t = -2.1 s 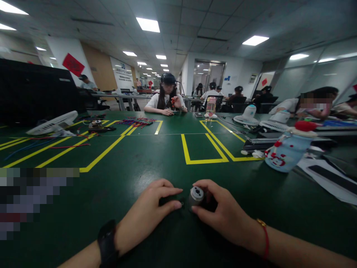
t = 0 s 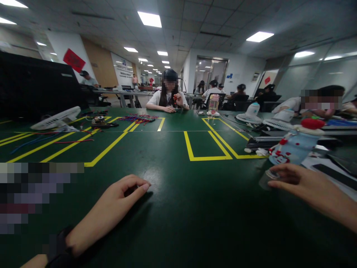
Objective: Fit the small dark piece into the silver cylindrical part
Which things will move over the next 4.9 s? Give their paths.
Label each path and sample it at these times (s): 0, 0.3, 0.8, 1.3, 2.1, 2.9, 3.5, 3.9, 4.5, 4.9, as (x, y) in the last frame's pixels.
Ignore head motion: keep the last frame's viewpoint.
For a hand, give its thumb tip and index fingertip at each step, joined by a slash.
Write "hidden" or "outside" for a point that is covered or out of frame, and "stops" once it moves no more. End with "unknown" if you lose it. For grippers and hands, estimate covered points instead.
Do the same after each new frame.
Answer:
silver cylindrical motor: (268, 179) (206, 193) (195, 197) (203, 193) (263, 182) stops
small dark ring piece: (188, 199) (188, 199) (188, 199) (188, 199) (188, 199) (272, 175) (271, 173) (268, 173) (265, 173) (265, 175)
left hand: (150, 186)/(151, 189) (152, 188)/(153, 190) (194, 188)/(198, 189) (188, 200)/(192, 191) (142, 187)/(145, 180) (143, 189)/(147, 183) (145, 188)/(147, 185) (144, 189)/(148, 186) stops
right hand: (270, 179)/(268, 171) (213, 200)/(207, 181) (193, 211)/(191, 184) (205, 204)/(200, 183) (212, 204)/(205, 184) (276, 174)/(270, 171) (273, 171)/(266, 166) (272, 171)/(264, 166) (268, 173)/(262, 167) (270, 178)/(265, 159)

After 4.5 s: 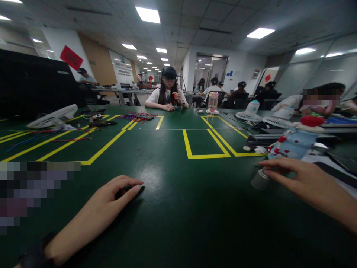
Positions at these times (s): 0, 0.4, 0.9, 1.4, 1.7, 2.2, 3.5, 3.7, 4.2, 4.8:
silver cylindrical motor: (261, 179) (261, 179) (196, 193) (194, 191) (197, 190) (269, 180) (267, 180) (269, 180) (186, 192) (192, 192)
small dark ring piece: (263, 170) (263, 172) (197, 188) (195, 184) (186, 199) (184, 197) hidden hidden hidden (183, 195)
left hand: (141, 188)/(145, 184) (140, 189)/(144, 184) (143, 189)/(148, 185) (193, 179)/(196, 182) (186, 200)/(189, 196) (136, 179)/(139, 175) (135, 176)/(137, 176) (135, 177)/(137, 177) (139, 181)/(142, 181) (181, 194)/(184, 195)
right hand: (266, 170)/(260, 165) (267, 176)/(263, 156) (198, 201)/(192, 180) (193, 203)/(191, 182) (197, 202)/(193, 178) (264, 183)/(266, 168) (273, 170)/(271, 172) (271, 178)/(264, 166) (188, 202)/(178, 174) (192, 204)/(190, 185)

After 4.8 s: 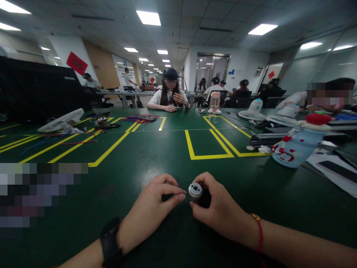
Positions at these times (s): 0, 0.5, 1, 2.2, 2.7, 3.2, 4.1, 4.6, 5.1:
silver cylindrical motor: (195, 193) (267, 180) (285, 183) (285, 183) (285, 183) (253, 186) (194, 191) (196, 191) (257, 178)
small dark ring piece: (186, 196) (185, 199) (185, 199) hidden hidden hidden (195, 184) (189, 188) (185, 197)
left hand: (184, 195)/(187, 196) (149, 189)/(155, 181) (151, 190)/(156, 182) (151, 191)/(157, 187) (151, 192)/(157, 188) (152, 192)/(157, 189) (193, 184)/(198, 185) (188, 188)/(192, 187) (149, 191)/(154, 179)
right hand: (195, 204)/(192, 186) (263, 184)/(263, 170) (204, 202)/(193, 185) unknown

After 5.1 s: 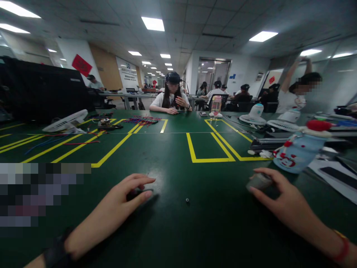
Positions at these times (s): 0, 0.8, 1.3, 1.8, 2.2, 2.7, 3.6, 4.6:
silver cylindrical motor: (258, 182) (288, 187) (288, 187) (290, 187) (217, 187) (194, 193) (273, 179) (279, 183)
small dark ring piece: (187, 200) hidden hidden hidden hidden (195, 187) (286, 178) (286, 178)
left hand: (151, 193)/(157, 181) (141, 203)/(151, 189) (146, 204)/(154, 190) (146, 204)/(154, 189) (147, 205)/(154, 191) (191, 185)/(196, 185) (148, 188)/(151, 184) (149, 188)/(152, 187)
right hand: (253, 190)/(256, 172) (224, 183)/(219, 181) unknown

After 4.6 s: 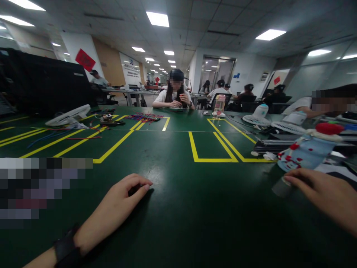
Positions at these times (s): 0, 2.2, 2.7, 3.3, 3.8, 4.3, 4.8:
silver cylindrical motor: (284, 186) (284, 186) (284, 186) (284, 186) (197, 199) (195, 199) (227, 186)
small dark ring piece: (295, 184) (295, 184) (295, 184) hidden hidden (195, 184) (187, 202)
left hand: (151, 186)/(154, 186) (151, 187)/(153, 189) (151, 187)/(152, 189) (152, 188)/(153, 190) (153, 190)/(156, 190) (195, 186)/(198, 191) (181, 199)/(187, 190)

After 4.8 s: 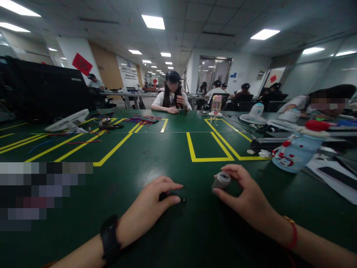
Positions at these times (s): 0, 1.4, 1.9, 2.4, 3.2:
silver cylindrical motor: (221, 182) (289, 186) (289, 186) (242, 187) (193, 191)
small dark ring piece: (184, 199) hidden hidden hidden (187, 179)
left hand: (178, 196)/(183, 188) (151, 190)/(153, 188) (151, 190)/(153, 188) (151, 190)/(154, 189) (186, 182)/(190, 183)
right hand: (220, 190)/(223, 172) (298, 177)/(297, 177) (298, 180)/(299, 177) (247, 194)/(241, 171) (195, 203)/(191, 183)

